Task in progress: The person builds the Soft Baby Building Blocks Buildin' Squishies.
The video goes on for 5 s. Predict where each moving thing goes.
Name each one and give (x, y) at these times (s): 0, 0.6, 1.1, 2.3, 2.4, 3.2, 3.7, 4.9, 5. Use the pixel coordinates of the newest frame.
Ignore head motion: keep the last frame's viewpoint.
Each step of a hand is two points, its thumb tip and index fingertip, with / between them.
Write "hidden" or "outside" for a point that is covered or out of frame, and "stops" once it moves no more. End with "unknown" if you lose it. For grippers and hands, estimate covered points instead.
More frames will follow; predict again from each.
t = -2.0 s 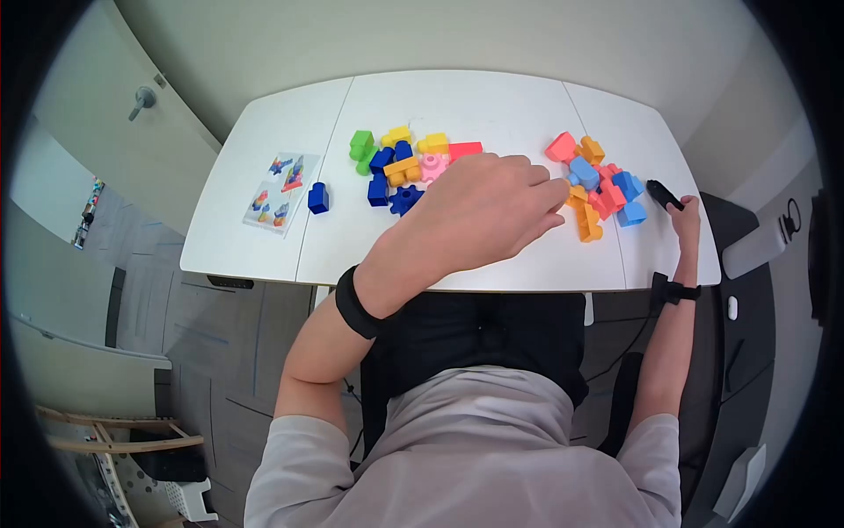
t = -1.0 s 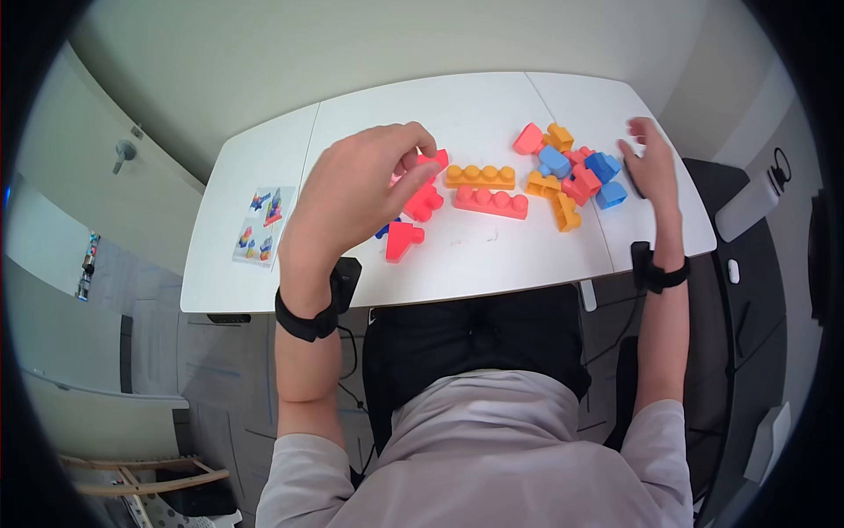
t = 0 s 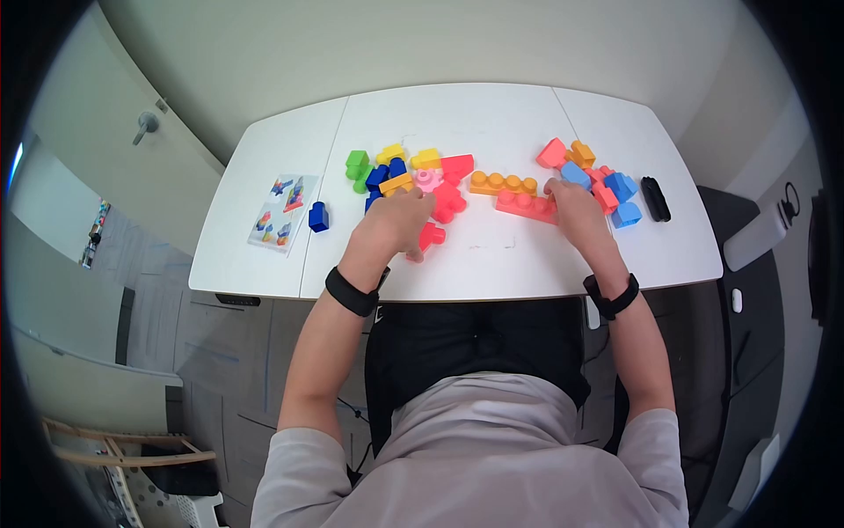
red sloped block: (429, 238) (464, 219) (519, 197) (535, 226) (534, 226) (535, 244) (532, 238) (525, 237) (524, 237)
red two-stud block: (447, 202) (447, 202) (447, 202) (448, 186) (451, 185) (511, 241) (503, 232) (493, 239) (493, 239)
left hand: (412, 254)/(424, 213) (449, 241)/(457, 201) (515, 225)/(512, 180) (437, 194)/(437, 172) (438, 193)/(439, 174) (492, 237)/(500, 208) (493, 229)/(486, 217) (452, 177)/(458, 146) (457, 173)/(458, 143)
right hand: (559, 199)/(551, 191) (508, 223)/(514, 200) (513, 211)/(522, 187) (540, 234)/(540, 210) (540, 234)/(539, 208) (530, 257)/(527, 228) (525, 248)/(525, 221) (518, 247)/(517, 227) (519, 248)/(517, 227)

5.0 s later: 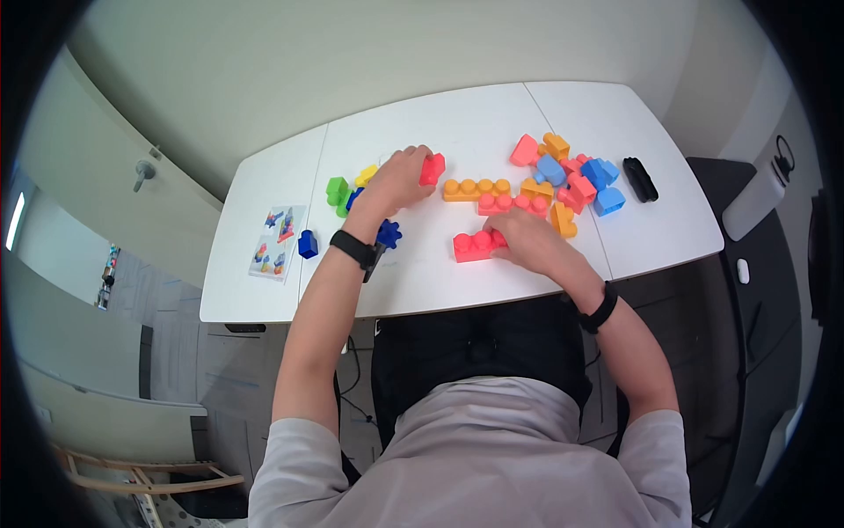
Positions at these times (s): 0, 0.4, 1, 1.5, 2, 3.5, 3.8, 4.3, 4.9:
red sloped block: (431, 169) (411, 201) (419, 221) (434, 230) (441, 248) (428, 256) stops
long coral four-stud block: (512, 205) (512, 205) (512, 205) (512, 205) (512, 205) (508, 209) (490, 204) (465, 239) (463, 239)
left hand: (427, 187)/(426, 157) (424, 188)/(418, 182) (418, 238)/(421, 204) (427, 246)/(438, 217) (429, 260)/(450, 230) (431, 223)/(433, 221) (424, 214)/(424, 212) (429, 243)/(427, 227) (426, 242)/(428, 229)
right hand: (495, 251)/(492, 231) (496, 251)/(492, 229) (497, 250)/(491, 229) (496, 248)/(490, 227) (491, 248)/(486, 225) (537, 204)/(531, 195) (520, 200)/(517, 189) (491, 237)/(485, 222) (493, 234)/(489, 216)

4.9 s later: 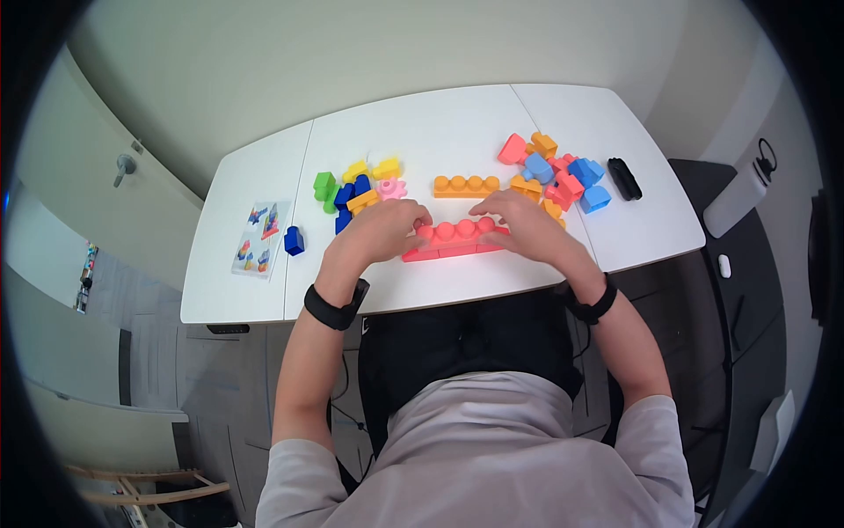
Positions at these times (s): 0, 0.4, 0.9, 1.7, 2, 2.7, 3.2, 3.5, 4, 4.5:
small coral one-stud block: hidden hidden hidden (455, 167) (422, 170) (418, 188) stops
small coral one-stud block: (566, 189) (566, 189) (566, 189) (566, 189) (566, 189) (566, 189) (556, 190) (560, 182) (456, 178) (446, 190)
left hand: (418, 237)/(420, 224) (390, 195)/(383, 192) (354, 163)/(347, 162) (377, 170)/(379, 162) (365, 178)/(361, 175) (375, 184)/(372, 175) (425, 194)/(439, 166) (422, 182)/(436, 174) (425, 185)/(432, 169) (427, 187)/(429, 171)
right hand: (486, 228)/(481, 211) (550, 175)/(552, 161) (568, 153)/(569, 144) (476, 174)/(468, 148) (443, 173)/(430, 153) (537, 178)/(541, 163) (559, 196)/(559, 183) (560, 182)/(559, 165) (465, 185)/(463, 162) (485, 160)/(484, 135)

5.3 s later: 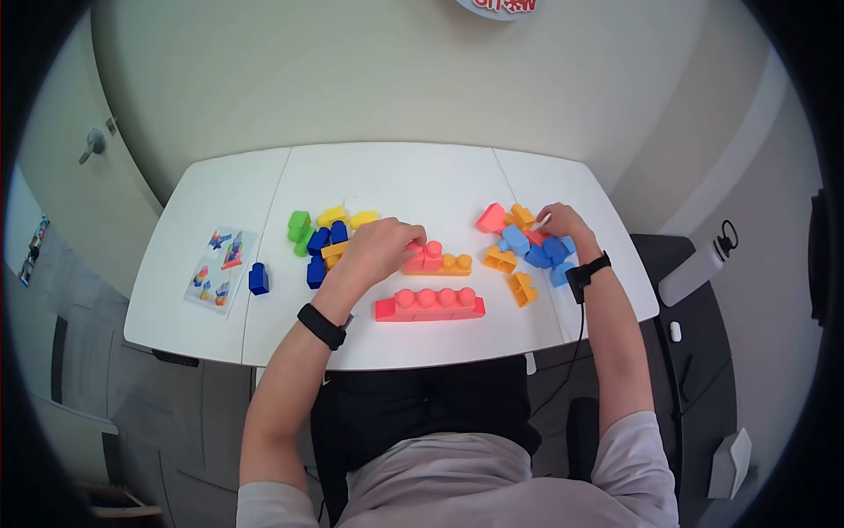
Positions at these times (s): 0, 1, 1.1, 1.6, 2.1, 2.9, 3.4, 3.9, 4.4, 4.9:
long orange four-stud block: (439, 267) (439, 267) (439, 267) (439, 267) (439, 267) (439, 267) (430, 288) hidden hidden hidden
small coral one-stud block: (414, 256) (414, 256) (414, 256) (414, 256) (414, 256) (414, 256) (402, 265) (410, 284) stops
small coral one-stud block: (433, 255) (433, 255) (433, 255) (433, 255) (433, 255) (433, 255) (421, 264) (428, 284) stops
small coral one-stud block: (542, 226) (449, 240) (451, 246) (447, 255) (447, 255) (447, 255) (439, 264) (446, 281) stops
small coral one-stud block: (537, 238) (537, 238) (537, 238) (537, 238) (535, 234) (471, 240) (457, 268) (467, 283) stops
left hand: (410, 250)/(415, 241) (410, 248)/(415, 241) (410, 248)/(414, 241) (407, 247)/(414, 240) (408, 246)/(413, 239) (404, 245)/(413, 239) (408, 266)/(410, 242) (408, 306)/(421, 258) (385, 271)/(388, 229) (394, 267)/(401, 227)
right hand: (539, 229)/(539, 221) (447, 238)/(451, 223) (450, 241)/(455, 227) (525, 211)/(529, 200) (535, 230)/(540, 222) (479, 242)/(476, 220) (468, 263)/(462, 245) (469, 305)/(460, 260) (520, 254)/(523, 241) (522, 274)/(517, 261)

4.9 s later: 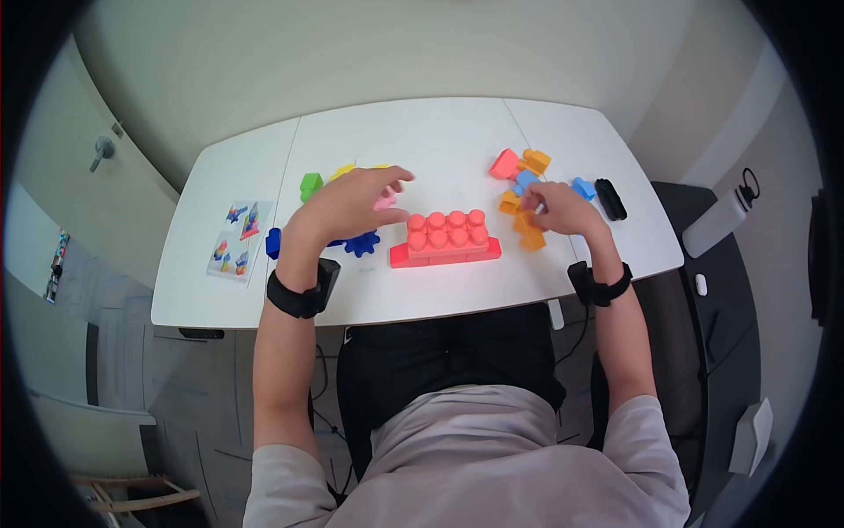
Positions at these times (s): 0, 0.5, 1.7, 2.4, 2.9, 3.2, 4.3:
orange two-stud block: (530, 231) (468, 210) (440, 227) stops
orange two-stud block: (510, 203) hidden (505, 183) (471, 204) (461, 211) (475, 199) (465, 221)
left hand: (402, 214)/(407, 176) (461, 233)/(467, 184) (435, 249)/(444, 205) (471, 233)/(475, 169) (457, 228)/(456, 162) (461, 233)/(452, 166) (442, 247)/(440, 204)
right hand: (538, 218)/(532, 206) (491, 192)/(484, 179) (519, 181)/(520, 177) (481, 206)/(474, 188) (476, 222)/(453, 181) (477, 221)/(465, 166) (470, 241)/(460, 202)

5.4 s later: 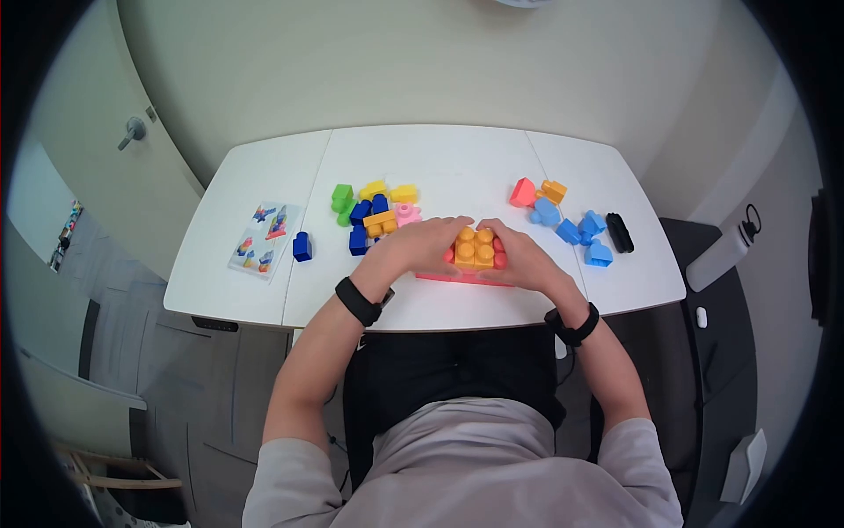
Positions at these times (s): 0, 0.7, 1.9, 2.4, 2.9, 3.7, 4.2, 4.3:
orange two-stud block: (380, 223) (392, 217) (480, 233) stops
left hand: (456, 265)/(466, 226) (383, 222)/(379, 209) (460, 238)/(465, 220) stops
right hand: (480, 274)/(480, 229) (485, 277)/(485, 221) (490, 239)/(486, 220) (492, 238)/(488, 221) (491, 240)/(486, 223) (493, 240)/(486, 223) (496, 239)/(489, 218) (500, 232)/(494, 212)

